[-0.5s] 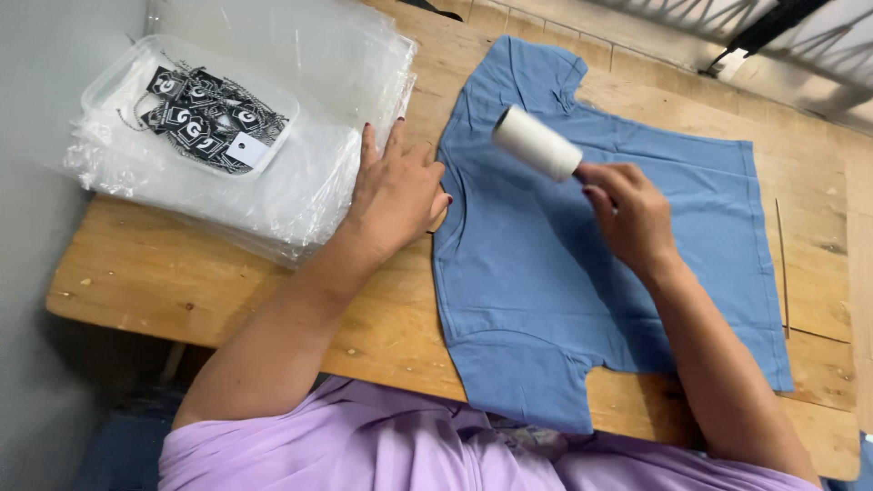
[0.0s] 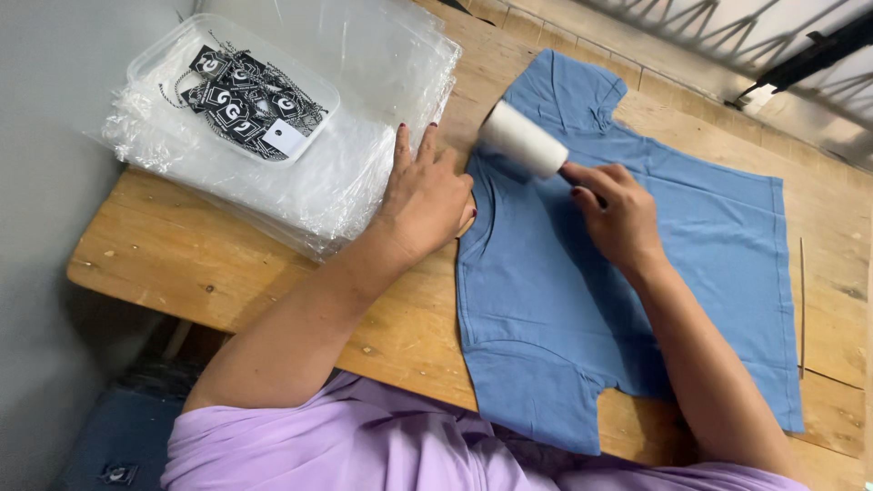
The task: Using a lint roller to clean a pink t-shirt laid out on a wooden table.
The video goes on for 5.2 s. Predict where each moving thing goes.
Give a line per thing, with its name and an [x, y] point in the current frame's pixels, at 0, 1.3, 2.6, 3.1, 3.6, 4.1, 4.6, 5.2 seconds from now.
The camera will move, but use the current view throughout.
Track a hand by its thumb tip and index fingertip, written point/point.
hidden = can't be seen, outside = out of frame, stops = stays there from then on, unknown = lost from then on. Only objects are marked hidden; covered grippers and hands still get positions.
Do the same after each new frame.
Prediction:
white lint roller with dark handle: [533, 146] [544, 139] [517, 208] [510, 244] [502, 283] [494, 325] [442, 341] [672, 163]
left hand: [470, 206]/[460, 187] [464, 113]/[468, 64] [495, 106]/[493, 50] unknown
right hand: [580, 182]/[572, 159] [578, 196]/[570, 163] [559, 251]/[544, 231] unknown

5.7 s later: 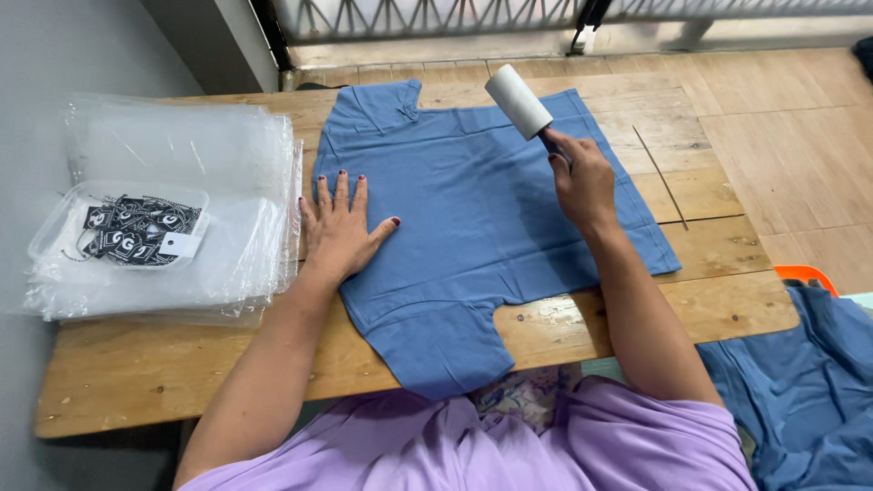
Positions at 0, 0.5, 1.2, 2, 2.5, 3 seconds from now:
white lint roller with dark handle: [525, 109] [515, 125] [451, 316] [474, 171] [472, 107] [465, 133]
left hand: [395, 219]/[361, 181] [399, 225]/[371, 187] [394, 222]/[368, 189] [416, 244]/[392, 197] stops
right hand: [549, 158]/[543, 133] [539, 167]/[532, 143] [517, 312]/[489, 303] [525, 201]/[510, 182] [510, 146]/[497, 123] [508, 168]/[494, 146]

